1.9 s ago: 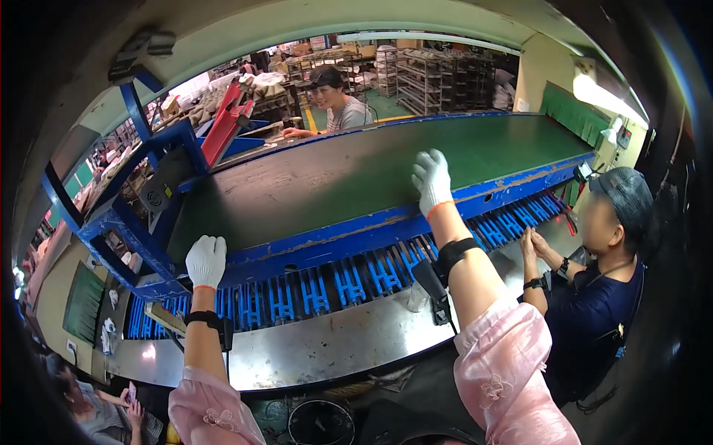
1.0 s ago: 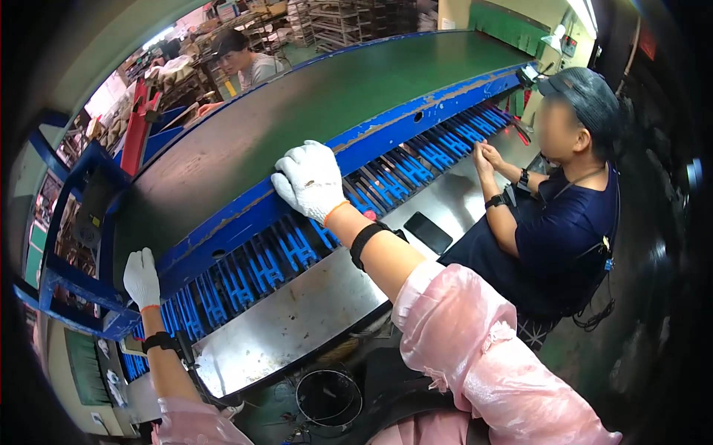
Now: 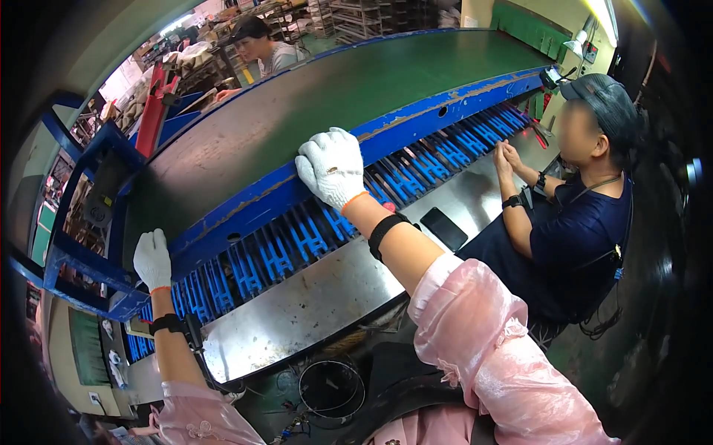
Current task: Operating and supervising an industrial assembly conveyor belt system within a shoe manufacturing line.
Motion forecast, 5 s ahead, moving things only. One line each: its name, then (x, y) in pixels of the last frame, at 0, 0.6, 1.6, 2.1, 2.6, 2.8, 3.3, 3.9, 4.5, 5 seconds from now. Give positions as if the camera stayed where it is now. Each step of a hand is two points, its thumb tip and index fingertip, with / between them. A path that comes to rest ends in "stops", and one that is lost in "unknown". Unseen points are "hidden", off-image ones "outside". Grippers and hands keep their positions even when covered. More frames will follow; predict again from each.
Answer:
left hand: (157, 230)/(156, 241) (156, 230)/(157, 241) (160, 231)/(160, 243) (159, 231)/(159, 243) (158, 231)/(159, 244) (158, 231)/(158, 243) (158, 230)/(158, 242) (159, 233)/(160, 246) (228, 182)/(230, 179) (313, 153)/(301, 141)
right hand: (301, 159)/(307, 154) (300, 160)/(308, 154) (304, 160)/(307, 154) (303, 159)/(308, 154) (305, 156)/(307, 153) (305, 156)/(308, 154) (306, 151)/(311, 151) (300, 143)/(309, 145) (300, 140)/(309, 142) (295, 150)/(304, 146)

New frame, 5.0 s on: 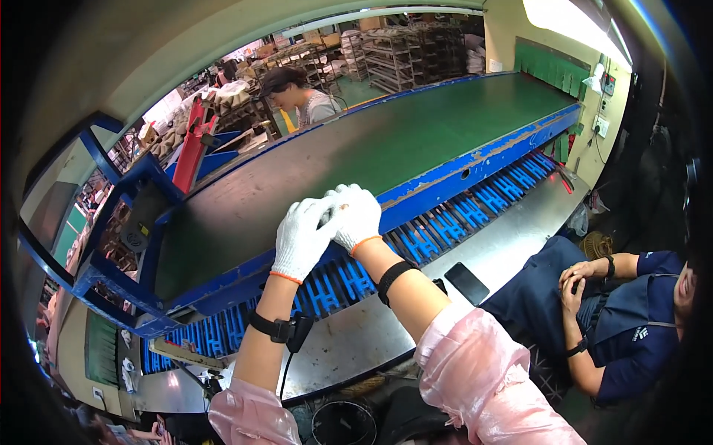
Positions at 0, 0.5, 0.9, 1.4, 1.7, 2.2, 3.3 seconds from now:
left hand: (340, 218)/(330, 205) (322, 210)/(318, 203) (321, 219)/(316, 214) (324, 224)/(321, 218) (330, 223)/(326, 210) (321, 216)/(318, 208) (322, 216)/(323, 202)
right hand: (324, 211)/(333, 207) (316, 207)/(318, 206) (313, 209)/(316, 206) (311, 207)/(311, 186) (312, 206)/(313, 184) (311, 209)/(312, 183) (307, 202)/(306, 180)

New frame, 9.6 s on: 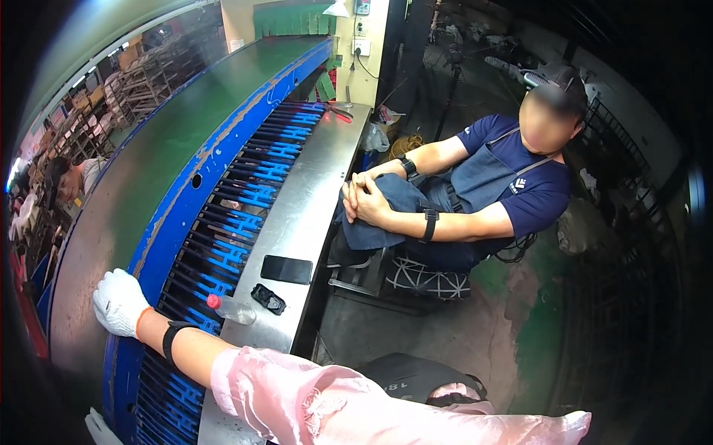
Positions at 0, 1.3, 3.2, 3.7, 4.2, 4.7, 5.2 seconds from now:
right hand: (102, 308)/(110, 308) (99, 308)/(106, 306) (320, 376)/(317, 375) (430, 359)/(428, 357) (427, 367)/(427, 365) (432, 366)/(431, 363) (431, 363)/(431, 361)

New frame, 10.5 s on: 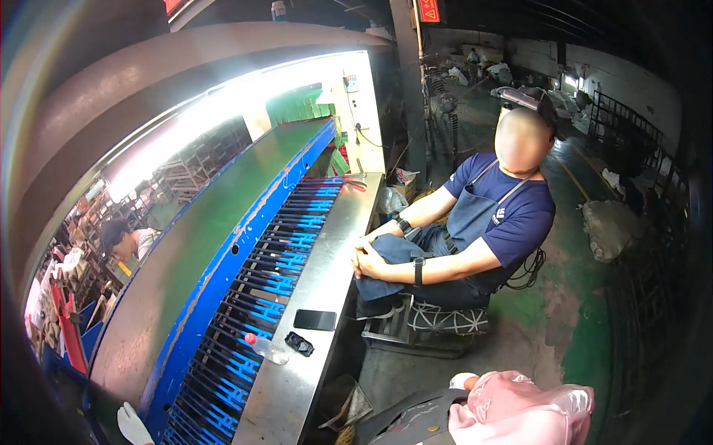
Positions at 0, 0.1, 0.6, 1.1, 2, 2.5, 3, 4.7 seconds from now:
right hand: (450, 393)/(453, 391) (452, 394)/(453, 392) (453, 394)/(453, 392) (455, 394)/(455, 392) (453, 392)/(454, 389) (454, 392)/(454, 390) (452, 394)/(452, 393) (455, 377)/(456, 376)

